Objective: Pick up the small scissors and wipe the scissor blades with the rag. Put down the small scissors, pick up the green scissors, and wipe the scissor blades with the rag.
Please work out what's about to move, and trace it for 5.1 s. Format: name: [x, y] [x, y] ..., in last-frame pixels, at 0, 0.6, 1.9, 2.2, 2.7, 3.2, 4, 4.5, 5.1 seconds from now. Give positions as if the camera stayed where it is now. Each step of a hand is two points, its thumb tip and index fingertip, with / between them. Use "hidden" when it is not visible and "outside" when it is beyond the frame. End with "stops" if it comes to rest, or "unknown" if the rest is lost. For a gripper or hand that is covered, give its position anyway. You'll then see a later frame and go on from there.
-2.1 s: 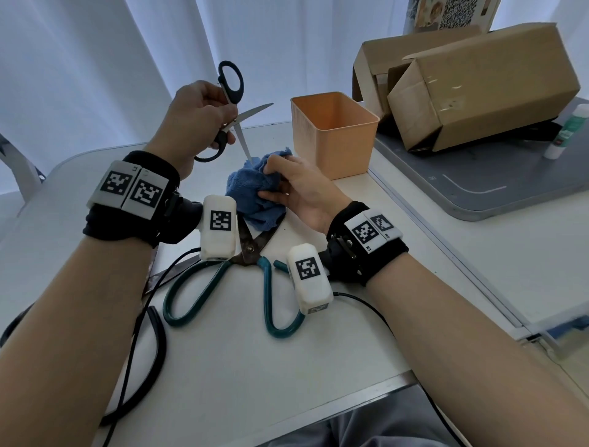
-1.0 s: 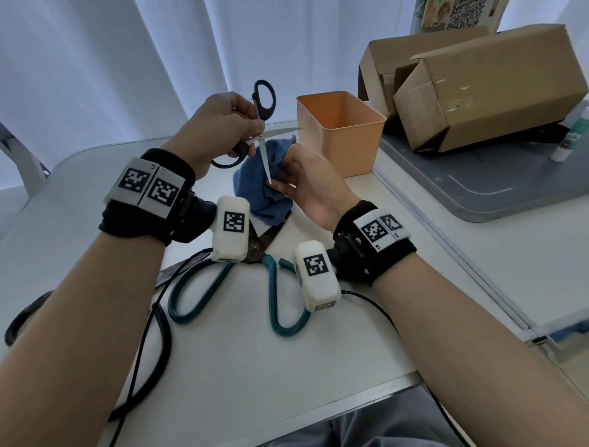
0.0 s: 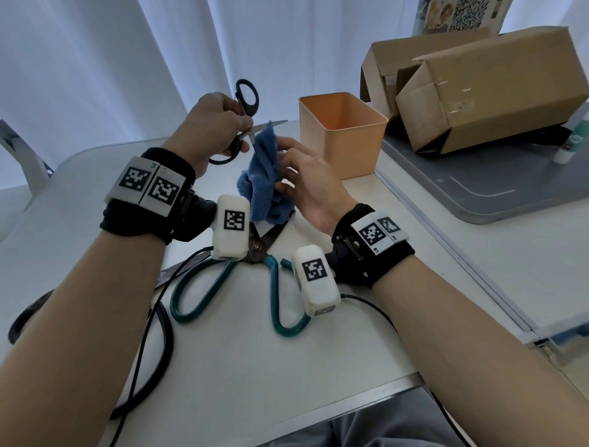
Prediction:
small black-handled scissors: [248, 128] [229, 108] [238, 114] [246, 118] [247, 109] [284, 114] [295, 117] [350, 120] [366, 112]
blue rag: [263, 180] [264, 188] [273, 173] [264, 175] [287, 187] stops
left hand: [249, 116]/[247, 110] [226, 98]/[225, 89] [235, 102]/[231, 95] [243, 107]/[232, 86] [241, 98]/[231, 81] [266, 102]/[261, 102] [291, 120]/[289, 139] [350, 111]/[355, 132] [322, 122]/[319, 148]
right hand: [280, 164]/[265, 146] [273, 169]/[274, 166] [290, 160]/[303, 149] [284, 156]/[291, 148] [278, 137]/[268, 159] [280, 142]/[281, 145] [312, 121]/[298, 146] [365, 109]/[361, 115] [361, 127]/[361, 132]

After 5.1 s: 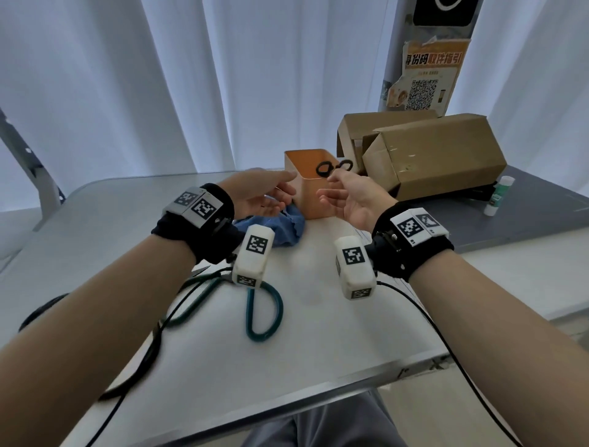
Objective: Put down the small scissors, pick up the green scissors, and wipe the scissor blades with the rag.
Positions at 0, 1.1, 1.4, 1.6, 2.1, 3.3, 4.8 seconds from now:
blue rag: [279, 226] [279, 226] [279, 226] [279, 226] [279, 226] [279, 226] [261, 208]
green-handled scissors: [241, 289] [240, 273] [234, 260] [227, 237] [250, 178] [247, 166] [230, 138]
left hand: [298, 174]/[295, 193] [218, 292]/[210, 271] [214, 278]/[201, 268] [207, 250]/[200, 248] [234, 185]/[243, 186] [245, 162]/[249, 162] [223, 131]/[224, 132]
right hand: [327, 179]/[328, 183] [266, 294]/[269, 289] [259, 279]/[257, 275] [241, 253]/[241, 257] [273, 168]/[250, 189] [286, 159]/[262, 179] [265, 178]/[263, 183]

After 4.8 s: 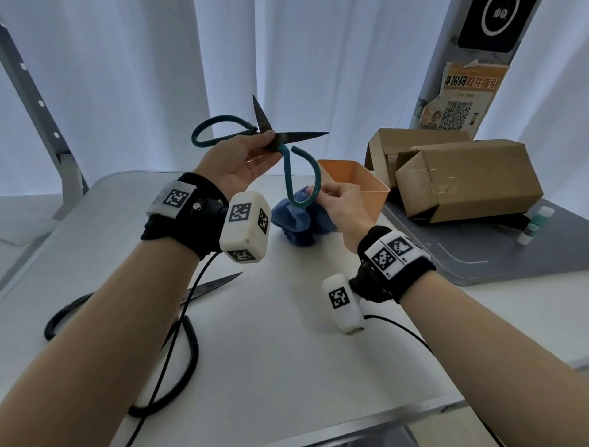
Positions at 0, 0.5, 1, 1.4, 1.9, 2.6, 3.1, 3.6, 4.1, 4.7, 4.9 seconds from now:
blue rag: [300, 218] [302, 196] [300, 214] [301, 227] [304, 233] [309, 229] stops
green-handled scissors: [274, 143] [268, 157] [285, 183] [288, 197] [290, 200] [292, 195] [291, 195] [292, 197] [293, 195] [289, 193] [288, 192]
left hand: [274, 136]/[273, 137] [268, 150]/[273, 153] [286, 184]/[289, 188] [291, 197]/[288, 196] [292, 202]/[287, 202] [295, 199]/[291, 199] [296, 198]/[291, 199] [295, 200]/[291, 200] [293, 199]/[290, 199] [291, 196]/[288, 195] [291, 194]/[287, 193]
right hand: [307, 187]/[304, 192] [334, 159]/[320, 165] [309, 188]/[299, 187] [295, 214]/[290, 208] [294, 215]/[288, 211] [296, 209]/[291, 206] [297, 209]/[294, 207] [297, 209]/[290, 206] [296, 210]/[293, 206] stops

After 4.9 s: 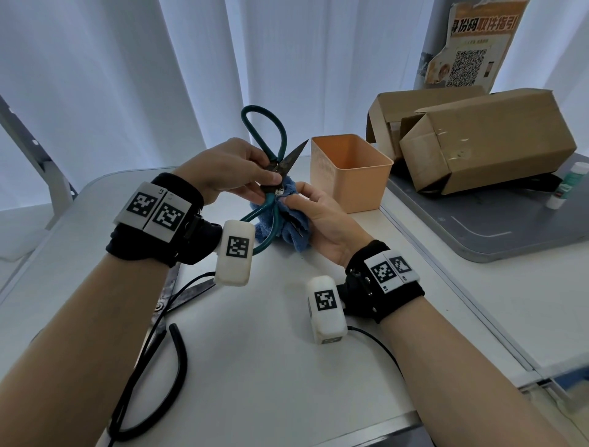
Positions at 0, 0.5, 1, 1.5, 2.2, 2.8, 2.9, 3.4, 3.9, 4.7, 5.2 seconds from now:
blue rag: [288, 219] [290, 222] [291, 212] [296, 202] [289, 207] [287, 212] [286, 212] [286, 215] stops
left hand: [279, 179]/[276, 178] [280, 181]/[278, 181] [276, 173]/[277, 177] [274, 166]/[272, 170] [275, 169]/[276, 169] [281, 175]/[278, 174] [282, 174]/[278, 174] [280, 177]/[275, 176] [278, 175]/[274, 175] stops
right hand: [283, 199]/[284, 193] [282, 199]/[283, 195] [296, 180]/[287, 185] [316, 178]/[314, 172] [289, 189]/[292, 176] [287, 194]/[289, 181] [285, 192]/[287, 184] [284, 197]/[284, 189] [283, 198]/[282, 184] [283, 202]/[279, 183] [282, 201]/[278, 187]

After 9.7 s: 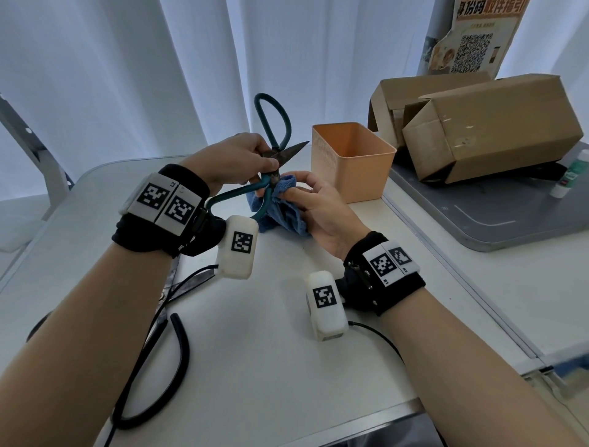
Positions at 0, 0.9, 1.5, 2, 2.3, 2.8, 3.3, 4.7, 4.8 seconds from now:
right hand: [283, 189]/[281, 178] [283, 186]/[286, 175] [282, 191]/[285, 175] [283, 188]/[284, 177] [283, 191]/[284, 177] [283, 188]/[288, 182] [281, 191]/[285, 178] [286, 188]/[288, 168] [285, 186]/[287, 170]

